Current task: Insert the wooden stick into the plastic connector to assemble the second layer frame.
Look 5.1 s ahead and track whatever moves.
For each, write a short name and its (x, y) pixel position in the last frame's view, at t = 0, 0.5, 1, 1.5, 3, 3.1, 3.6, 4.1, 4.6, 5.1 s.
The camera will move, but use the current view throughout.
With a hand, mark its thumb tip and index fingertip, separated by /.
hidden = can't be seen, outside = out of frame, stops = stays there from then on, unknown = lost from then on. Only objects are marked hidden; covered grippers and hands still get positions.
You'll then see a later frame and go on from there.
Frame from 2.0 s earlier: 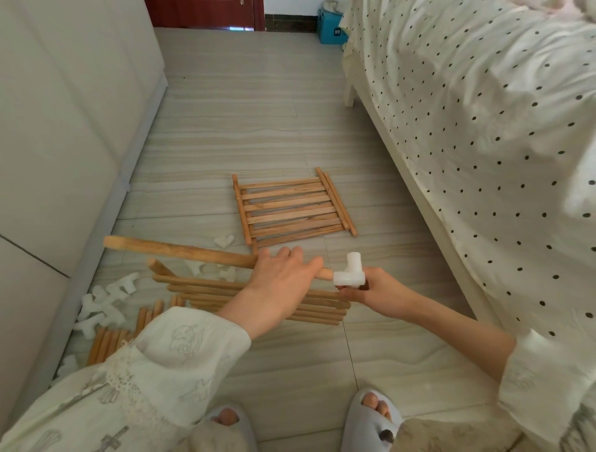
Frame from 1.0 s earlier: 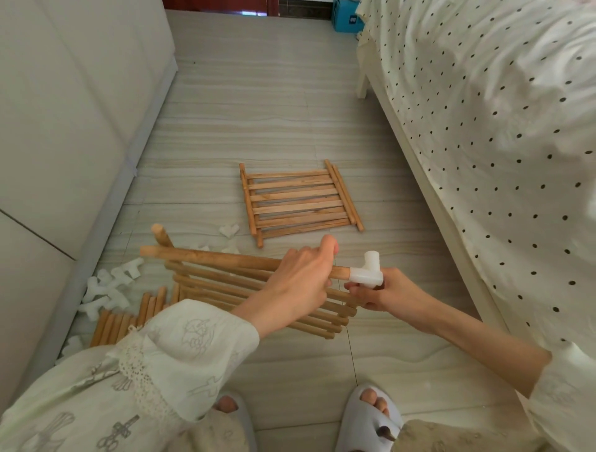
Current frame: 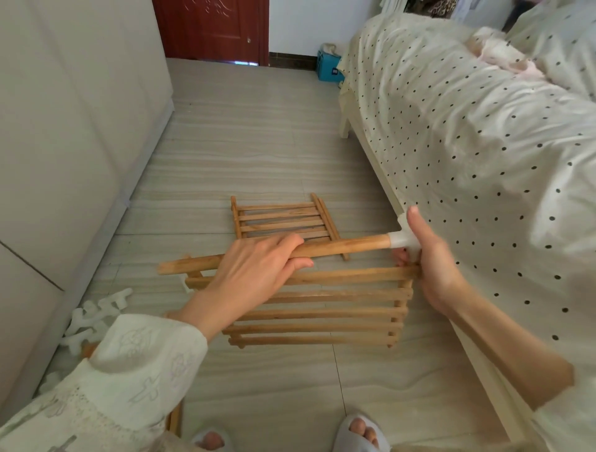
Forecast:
slatted wooden shelf panel: (307, 306) (310, 298) (319, 280) (310, 313) (296, 313) (297, 312) (284, 325) (280, 326) (266, 327) (246, 313)
round wooden stick: (279, 253) (274, 268) (268, 243) (263, 294) (282, 283) (288, 280) (305, 298) (296, 287) (292, 299) (276, 279)
white plastic connector: (405, 238) (409, 225) (398, 222) (393, 257) (382, 268) (383, 268) (391, 290) (380, 284) (364, 289) hidden
left hand: (313, 256)/(298, 248) (314, 264)/(295, 275) (314, 251)/(284, 250) (289, 282)/(271, 306) (281, 290)/(283, 278) (251, 294)/(249, 282) (237, 315)/(237, 297) (205, 302)/(217, 290) (207, 315)/(210, 295) (125, 325)/(105, 311)
right hand: (406, 202)/(404, 254) (400, 206)/(417, 238) (399, 181)/(387, 227) (386, 227)/(398, 256) (368, 252)/(375, 272) (371, 253)/(370, 271) (246, 306)/(252, 295) (242, 290)/(247, 283) (215, 310)/(227, 297) (209, 291)/(218, 290)

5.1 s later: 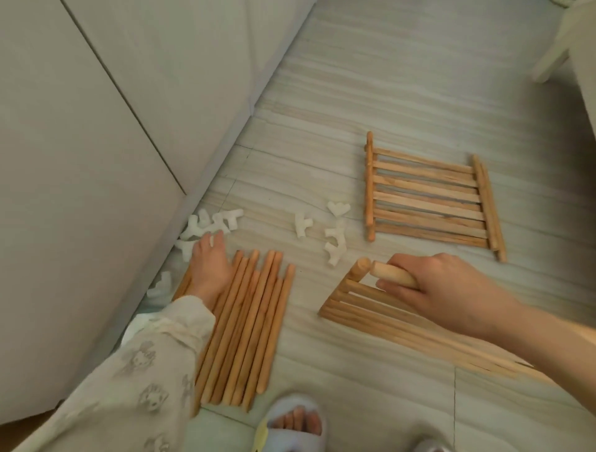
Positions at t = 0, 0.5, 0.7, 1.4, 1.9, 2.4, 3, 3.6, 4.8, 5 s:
slatted wooden shelf panel: (424, 334) (423, 319) (433, 328) (473, 347) (479, 354) (482, 357) (481, 357) (487, 357) (496, 356) (495, 356)
round wooden stick: (503, 309) (501, 301) (513, 307) (517, 315) (526, 321) (531, 325) (536, 327) (545, 328) (580, 330) (576, 332)
white plastic connector: (210, 239) (228, 221) (299, 232) (355, 264) (351, 245) (360, 249) (379, 257) (404, 270) stops
left hand: (236, 253)/(219, 230) (241, 225)/(241, 215) (290, 233)/(296, 211) (331, 250)/(373, 234) (350, 248)/(355, 228) (354, 246)/(354, 234) (379, 258)/(371, 256) (413, 271)/(408, 245) (385, 247)/(406, 252) (386, 253)/(403, 249)
right hand: (372, 277)/(379, 276) (373, 268)/(378, 270) (373, 269)/(380, 272) (367, 276)/(376, 269) (370, 281)/(398, 291) (378, 285)/(399, 291) (398, 285)/(407, 291) (394, 285)/(404, 283) (430, 272)/(412, 263) (423, 280)/(418, 270)

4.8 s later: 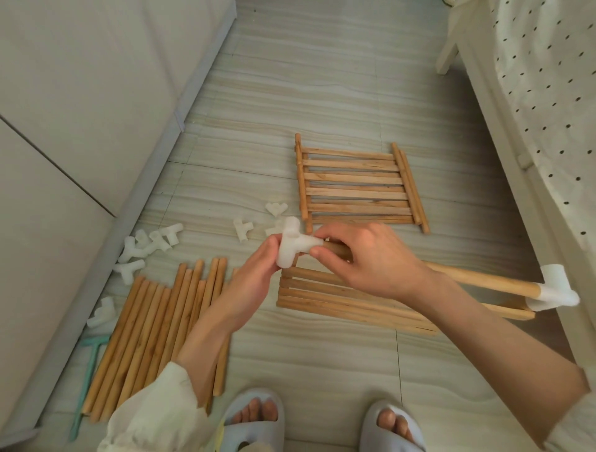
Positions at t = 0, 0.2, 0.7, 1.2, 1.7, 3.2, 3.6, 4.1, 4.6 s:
slatted wooden shelf panel: (377, 306) (377, 306) (376, 307) (375, 308) (372, 307) (328, 278) (313, 274) (310, 264) (316, 308)
round wooden stick: (426, 269) (426, 272) (425, 272) (429, 269) (431, 267) (457, 328) (445, 322) (444, 329) (443, 337)
white plastic connector: (554, 291) (551, 291) (546, 292) (548, 289) (543, 291) hidden hidden hidden (443, 323)
white plastic connector: (294, 242) (295, 245) (298, 246) (303, 242) (308, 233) (468, 306) (449, 298) (448, 320) (447, 354)
left hand: (280, 231)/(306, 234) (282, 237)/(302, 231) (281, 237)/(307, 234) (286, 239)/(313, 242) (301, 250)/(322, 257) (460, 316)/(453, 302) (456, 298)/(451, 287) (460, 322)/(433, 319) (452, 357)/(420, 363)
right hand: (309, 244)/(309, 241) (311, 253)/(314, 247) (295, 254)/(303, 247) (306, 251)/(317, 251) (313, 242)/(326, 249) (510, 214)/(484, 245) (509, 244)/(468, 266) (487, 262)/(447, 295) (480, 292)/(470, 337)

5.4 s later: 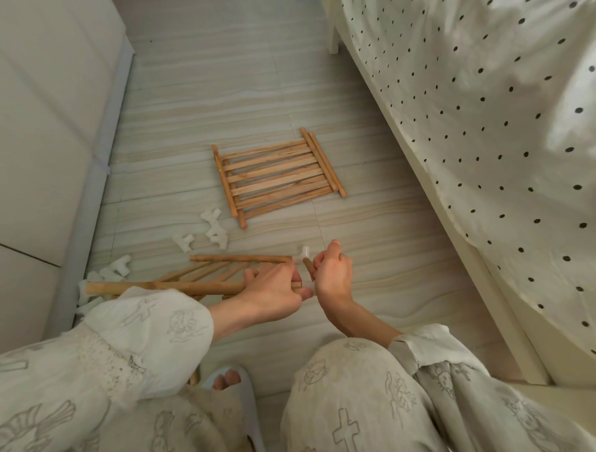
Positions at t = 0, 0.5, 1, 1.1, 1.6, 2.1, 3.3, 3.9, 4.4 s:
slatted wooden shelf panel: (214, 276) (209, 272) (207, 282) (205, 277) (203, 262) (240, 244) (317, 245) (331, 297) (328, 292)
round wooden stick: (310, 267) (307, 265) (312, 268) (313, 270) (308, 269) (301, 154) (216, 260) (236, 325) (229, 315)
white plastic connector: (304, 253) (299, 250) (305, 261) (306, 261) (300, 254) (317, 174) (226, 303) (244, 341) (243, 331)
white plastic connector: (312, 289) (308, 287) (310, 280) (310, 286) (309, 286) (261, 135) (208, 213) (238, 295) (219, 304)
left hand: (312, 280)/(300, 279) (307, 281)/(299, 281) (311, 273)/(307, 268) (312, 279)/(310, 273) (309, 276)/(312, 267) (256, 153)/(264, 153) (236, 169)/(248, 202) (255, 257)/(249, 299) (227, 252)/(244, 281)
right hand: (335, 241)/(313, 272) (338, 243)/(312, 266) (334, 235)/(313, 257) (337, 244)/(315, 265) (332, 249)/(317, 266) (307, 182)/(302, 192) (263, 205)/(290, 200) (270, 302)/(294, 279) (262, 286)/(280, 284)

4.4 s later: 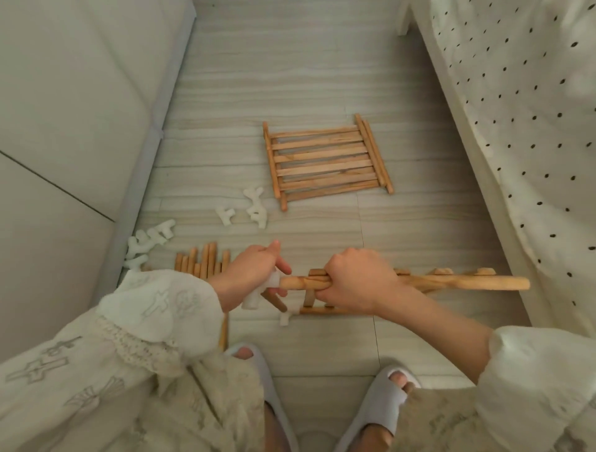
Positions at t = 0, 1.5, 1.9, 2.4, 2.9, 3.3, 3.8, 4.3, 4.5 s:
slatted wooden shelf panel: (377, 296) (386, 320) (383, 324) (389, 322) (378, 328) (377, 328) (377, 328) (363, 305) (360, 303)
round wooden stick: (274, 300) hidden hidden hidden hidden hidden hidden (266, 313) (266, 314)
white plastic connector: (285, 318) (279, 327) hidden hidden hidden hidden hidden (278, 335) (276, 337)
white plastic connector: (264, 287) (268, 315) (265, 321) (262, 329) (258, 337) (258, 322) (259, 305) (259, 289) (260, 285)
left hand: (278, 237)/(290, 268) (256, 266)/(272, 282) (247, 277)/(259, 283) (262, 279)/(271, 291) (247, 291)/(264, 307) (239, 272)/(248, 292) (252, 273)/(255, 291) (249, 248)/(267, 254) (257, 238)/(273, 249)
right hand: (310, 278)/(327, 278) (286, 318)/(303, 321) (274, 325)/(290, 326) (284, 329)/(300, 330) (261, 331)/(280, 323) (264, 333)/(280, 327) (271, 338)/(295, 334) (286, 281)/(300, 284) (286, 275)/(301, 281)

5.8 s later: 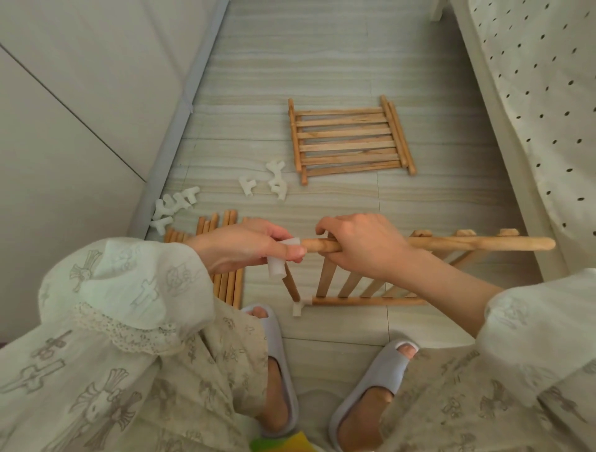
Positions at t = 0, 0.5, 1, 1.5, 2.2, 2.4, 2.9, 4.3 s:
slatted wooden shelf panel: (391, 270) (382, 263) (377, 261) (385, 263) (378, 247) (383, 228) (352, 100) (319, 235)
round wooden stick: (291, 284) (281, 253) (278, 261) (282, 265) (290, 287) (295, 281) (379, 221) (423, 176)
white plastic connector: (300, 307) (287, 280) (286, 285) (290, 281) (301, 311) (309, 303) (461, 247) (450, 212)
white plastic connector: (282, 254) (286, 210) (280, 229) (282, 238) (286, 252) (282, 244) (304, 172) (389, 131)
left hand: (305, 255)/(306, 255) (271, 163)/(281, 183) (266, 192)/(280, 216) (282, 194)/(286, 222) (315, 197)/(310, 245) (313, 179)/(310, 231) (278, 81)/(328, 106) (388, 140)/(380, 184)
right hand: (315, 241)/(313, 228) (303, 220)/(327, 206) (296, 224)/(317, 213) (308, 231)/(317, 228) (313, 238)/(333, 221) (319, 219)/(333, 175) (315, 208)/(331, 184) (384, 124)/(393, 159)

